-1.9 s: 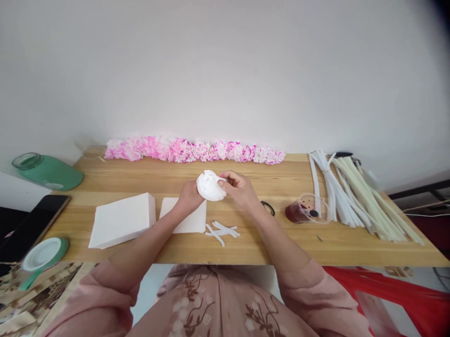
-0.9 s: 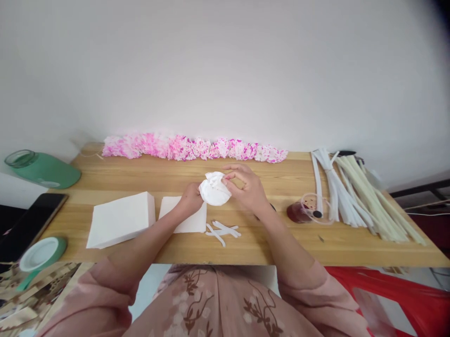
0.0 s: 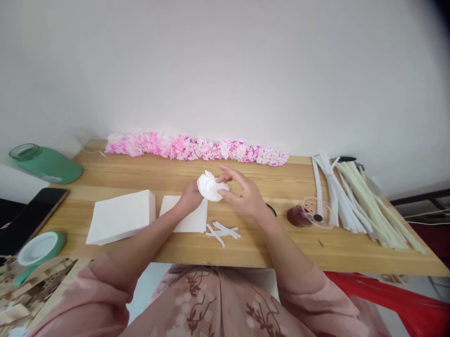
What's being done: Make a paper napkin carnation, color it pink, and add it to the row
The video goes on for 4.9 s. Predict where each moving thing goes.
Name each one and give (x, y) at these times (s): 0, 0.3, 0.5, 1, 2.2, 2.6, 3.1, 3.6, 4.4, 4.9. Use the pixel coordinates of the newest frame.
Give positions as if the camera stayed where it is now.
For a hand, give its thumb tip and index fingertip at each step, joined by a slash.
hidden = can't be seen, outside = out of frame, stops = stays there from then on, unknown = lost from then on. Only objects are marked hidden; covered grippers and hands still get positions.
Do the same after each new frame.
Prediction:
white paper napkin flower: (212, 186) (208, 178) (214, 183) (216, 187) (218, 179) (217, 183) (218, 186) (219, 178) (215, 179) (213, 179)
left hand: (214, 189)/(213, 190) (215, 185)/(217, 187) (221, 190)/(220, 186) (217, 194)/(217, 197) (218, 189)/(215, 177) (210, 187)/(212, 177) (210, 188)/(217, 181) (210, 179)/(207, 161) (214, 183)/(212, 168) (217, 190)/(213, 166)
right hand: (221, 189)/(219, 164) (220, 190)/(216, 168) (211, 199)/(209, 184) (212, 195)/(211, 184) (225, 186)/(224, 180) (231, 183)/(224, 171) (235, 179)/(227, 176) (233, 174)/(231, 177) (223, 178)/(221, 181) (221, 181)/(218, 180)

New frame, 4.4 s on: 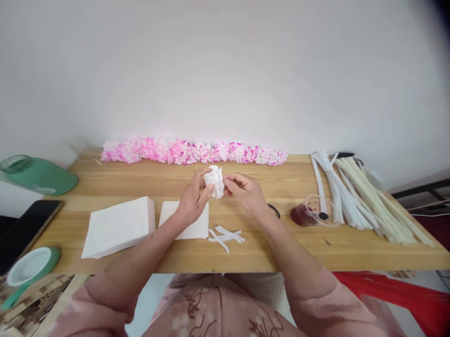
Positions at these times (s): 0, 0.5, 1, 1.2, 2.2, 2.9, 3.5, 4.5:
left hand: (214, 185)/(211, 171) (217, 192)/(212, 169) (215, 192)/(213, 168) (216, 191)/(212, 169) (208, 185)/(204, 165) (209, 186)/(206, 165) (211, 182)/(210, 170) (210, 188)/(216, 176)
right hand: (223, 180)/(221, 183) (221, 184)/(218, 183) (221, 184)/(217, 182) (221, 185)/(216, 182) (225, 185)/(220, 178) (226, 177)/(224, 177) (222, 185)/(222, 163) (223, 183)/(222, 186)

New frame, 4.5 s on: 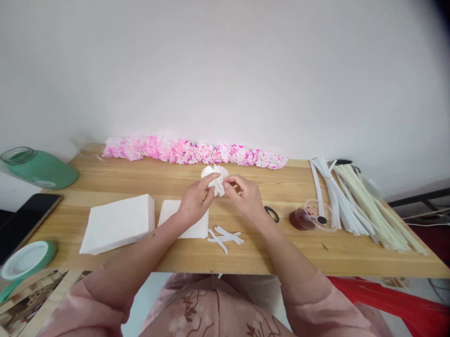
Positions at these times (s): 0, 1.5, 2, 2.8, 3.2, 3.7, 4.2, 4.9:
white paper napkin flower: (215, 179) (215, 179) (215, 178) (214, 178) (216, 179) (218, 179) (225, 178) (215, 181)
left hand: (211, 189)/(218, 176) (209, 189)/(215, 185) (208, 189)/(215, 184) (210, 189)/(215, 184) (210, 190)/(217, 188) (211, 189)/(216, 185) (219, 187)/(219, 187) (220, 190)/(218, 188)
right hand: (225, 184)/(223, 186) (227, 182)/(223, 182) (228, 180)/(224, 181) (228, 183)/(222, 181) (227, 182)/(225, 183) (230, 177)/(230, 180) (236, 174)/(237, 178) (223, 193)/(217, 179)

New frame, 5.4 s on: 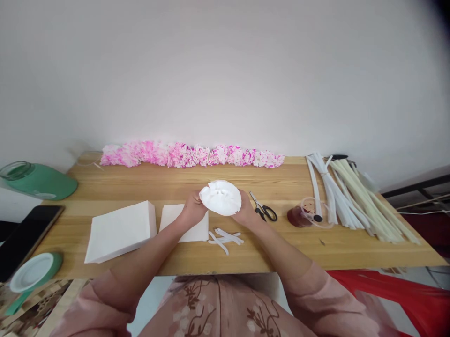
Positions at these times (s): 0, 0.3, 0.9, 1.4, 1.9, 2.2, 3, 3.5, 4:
white paper napkin flower: (221, 198) (221, 195) (220, 187) (222, 184) (230, 201) (230, 195) (223, 196) (227, 203) (226, 211)
left hand: (225, 204)/(222, 199) (224, 202)/(223, 203) (221, 197)/(218, 197) (223, 200)/(216, 194) (223, 206)/(220, 205) (218, 196)/(213, 190) (226, 203)/(214, 185) (225, 207)/(219, 188) (241, 229)/(237, 204)
right hand: (213, 210)/(211, 194) (213, 206)/(216, 201) (221, 190)/(221, 186) (224, 193)/(229, 184) (235, 207)/(236, 200) (231, 203)/(236, 197) (233, 201)/(233, 205) (236, 224)/(237, 184) (237, 220)/(237, 213)

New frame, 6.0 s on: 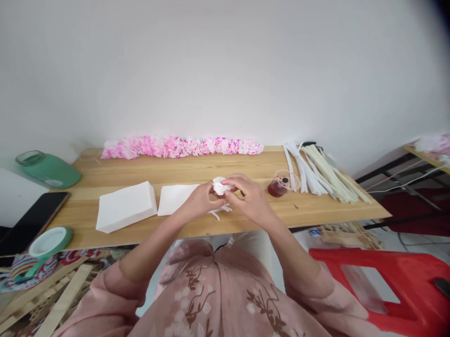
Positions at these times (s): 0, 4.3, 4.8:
white paper napkin flower: (221, 186) (203, 180) (207, 177)
left hand: (226, 199)/(226, 188) (220, 183)/(214, 181) (221, 182)/(221, 168)
right hand: (227, 191)/(219, 185) (240, 255)/(231, 256) (216, 190)/(215, 180)

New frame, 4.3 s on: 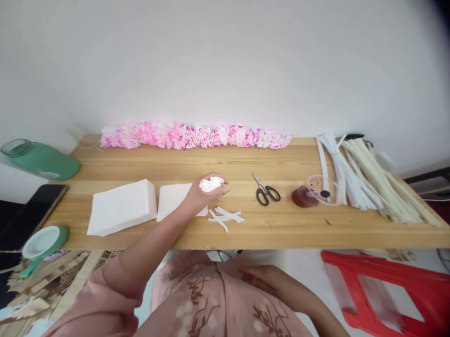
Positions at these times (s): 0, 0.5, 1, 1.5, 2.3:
white paper napkin flower: (211, 184) (216, 183) (218, 182) (222, 167) (218, 169)
left hand: (232, 191)/(225, 185) (235, 196)/(234, 171) (235, 199)/(235, 182) (231, 179)/(226, 166) (226, 180)/(226, 173)
right hand: (253, 282)/(240, 278) (226, 202)/(226, 188) (229, 186)/(226, 187) (223, 183)/(230, 157) (229, 175)/(225, 175)

